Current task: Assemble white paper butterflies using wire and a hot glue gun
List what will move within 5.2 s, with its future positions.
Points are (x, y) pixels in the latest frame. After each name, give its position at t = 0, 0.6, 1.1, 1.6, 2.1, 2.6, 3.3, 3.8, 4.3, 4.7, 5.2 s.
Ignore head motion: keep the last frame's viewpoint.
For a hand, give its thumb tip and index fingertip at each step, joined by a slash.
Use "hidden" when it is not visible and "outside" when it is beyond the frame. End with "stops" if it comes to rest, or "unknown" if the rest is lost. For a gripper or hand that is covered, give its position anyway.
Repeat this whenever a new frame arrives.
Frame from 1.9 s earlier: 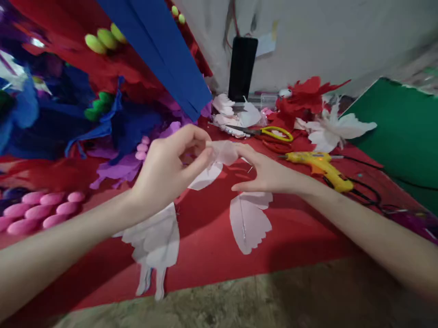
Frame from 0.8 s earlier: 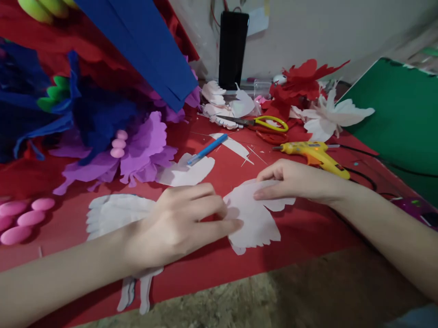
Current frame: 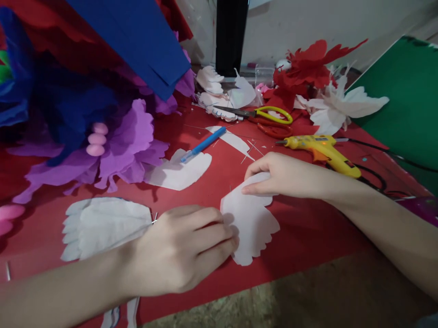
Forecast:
left hand: (225, 249)/(237, 248) (231, 243)/(232, 246) (234, 245)/(228, 252) (233, 248)/(226, 254) (235, 251)/(226, 255) (236, 258)/(223, 259) (225, 285)/(248, 238) (226, 291)/(250, 250) (226, 250)/(227, 235) (224, 248)/(227, 235) (233, 267)/(248, 217)
right hand: (242, 193)/(249, 193) (239, 193)/(250, 194) (240, 193)/(250, 194) (240, 192)/(248, 193) (241, 194)/(249, 194) (241, 194)/(250, 194) (240, 193)/(248, 194) (259, 178)/(248, 182) (251, 231)/(240, 207) (255, 219)/(242, 198) (258, 220)/(244, 214)

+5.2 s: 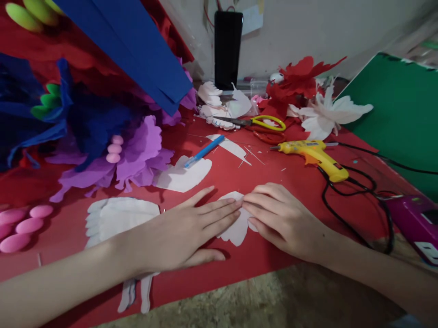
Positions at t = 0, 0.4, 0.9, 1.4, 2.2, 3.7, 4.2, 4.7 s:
white paper butterfly wing: (238, 217) (244, 211) (247, 220) (247, 220) (247, 220) (233, 215) stops
long thin wire: hidden hidden hidden hidden (236, 129) (254, 197) (249, 202) (249, 202)
left hand: (230, 258)/(244, 215) (225, 271)/(237, 211) (223, 282)/(234, 212) (234, 274)/(240, 219) (237, 271)/(246, 214) (210, 223)/(234, 214) (208, 223)/(234, 211) (206, 224)/(235, 214)
right hand: (252, 216)/(241, 212) (257, 206)/(250, 205) (245, 143)/(245, 146) (230, 141)/(233, 134) (240, 127)/(237, 130) (269, 185)/(266, 191) (267, 187)/(263, 194) (268, 188)/(262, 194)

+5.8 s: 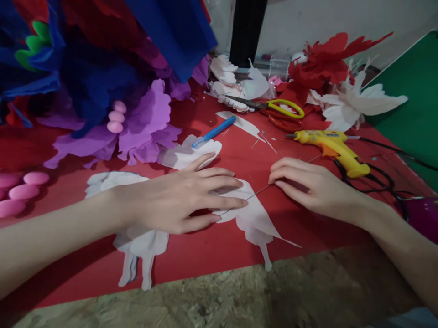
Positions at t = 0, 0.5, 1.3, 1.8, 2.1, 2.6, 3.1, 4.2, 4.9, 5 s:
white paper butterfly wing: (246, 209) (238, 197) stops
long thin wire: (260, 191) (259, 193) (262, 189) (267, 183) (269, 181) (268, 192) (271, 193) (282, 98) (297, 91) (296, 93)
scissors with yellow and red handles: (266, 107) (266, 107) (266, 107) (266, 107) (266, 107) (266, 107) (263, 105) hidden hidden (292, 163)
left hand: (218, 214)/(245, 208) (221, 216)/(247, 209) (228, 203)/(241, 190) (262, 180)/(257, 192) (261, 183)/(262, 190) (238, 194)/(245, 201) (240, 197)/(244, 205) (246, 119)/(243, 125) (250, 138)/(253, 146) (248, 137)/(251, 145)
right hand: (279, 181)/(271, 186) (266, 187)/(264, 192) (269, 181)/(264, 188) (271, 177)/(266, 184) (275, 178)/(268, 184) (315, 84)/(311, 84) (267, 112)/(262, 99) unknown

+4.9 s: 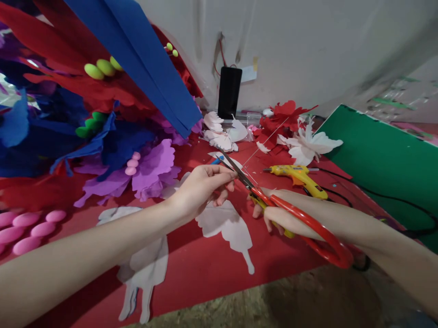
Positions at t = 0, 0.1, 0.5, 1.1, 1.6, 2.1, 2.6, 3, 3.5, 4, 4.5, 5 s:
white paper butterfly wing: (227, 224) (227, 224) (227, 224) (227, 224) (227, 224) (227, 224) (239, 235) (241, 237) (241, 236) (242, 236) (237, 234) (229, 223)
white paper butterfly wing: hidden hidden hidden hidden hidden hidden hidden hidden hidden hidden (245, 241) (243, 231)
short piece of wire: hidden hidden hidden (232, 181) (232, 182) (227, 184) (255, 207) (257, 220) (255, 226) (255, 224) (257, 236) (259, 249)
scissors with yellow and red handles: hidden (262, 195) (257, 193) (263, 148) (250, 143) stops
left hand: (232, 177)/(233, 185) (231, 177)/(232, 184) (229, 177)/(225, 188) (234, 178)/(225, 187) (232, 179)/(229, 186) (230, 174)/(229, 182) (237, 225)/(251, 226) (235, 229)/(245, 230) (232, 227)/(241, 226) (232, 228)/(241, 230) (246, 218)/(237, 229) (229, 207)/(233, 210)

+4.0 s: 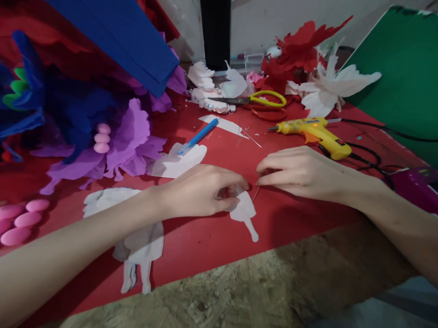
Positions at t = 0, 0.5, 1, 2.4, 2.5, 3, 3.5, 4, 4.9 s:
white paper butterfly wing: (242, 206) (234, 205) (226, 194) (221, 200) stops
white paper butterfly wing: hidden (245, 212) (243, 201) (239, 205) (238, 205) (242, 196) stops
short piece of wire: (257, 192) (259, 205) (261, 219) (239, 206) (239, 207) (237, 197) stops
left hand: (231, 198)/(240, 200) (245, 187)/(236, 200) (225, 177)/(230, 180) (219, 176)/(220, 182) (219, 175)/(219, 182) (213, 174)/(218, 184) (225, 188)/(222, 188) (221, 193)/(228, 192) (222, 192)/(229, 191)
right hand: (268, 177)/(261, 187) (265, 179)/(255, 185) (261, 203)/(253, 214) (242, 188)/(236, 195) (241, 188)/(233, 194) (240, 198)/(236, 184) (240, 202)/(238, 183) (237, 217)/(236, 176) (237, 215)/(231, 174)

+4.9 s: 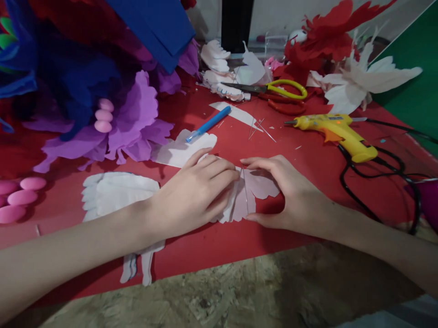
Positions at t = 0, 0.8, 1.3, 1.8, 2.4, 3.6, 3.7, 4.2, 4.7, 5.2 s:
white paper butterfly wing: (234, 195) (234, 181) (234, 188) (235, 188) stops
short piece of wire: (246, 192) (246, 207) (243, 196) stops
yellow hot glue gun: (337, 130) (337, 130) (337, 130) (337, 130) (337, 130) (337, 130) (335, 126) (345, 115) (359, 100) (314, 152)
left hand: (234, 187)/(239, 186) (227, 193)/(239, 216) (242, 212)/(252, 169) (244, 215)/(249, 166) (246, 218)/(250, 180) (242, 217)/(246, 180) (242, 217)/(249, 175) (242, 216)/(247, 176) (243, 217)/(244, 185) (245, 218)/(245, 183)
right hand: (246, 212)/(243, 168) (270, 199)/(254, 202) (269, 201)/(252, 198) (269, 202)/(252, 200) (270, 202)/(253, 201) (322, 141)/(313, 134) (337, 140)/(342, 125) unknown

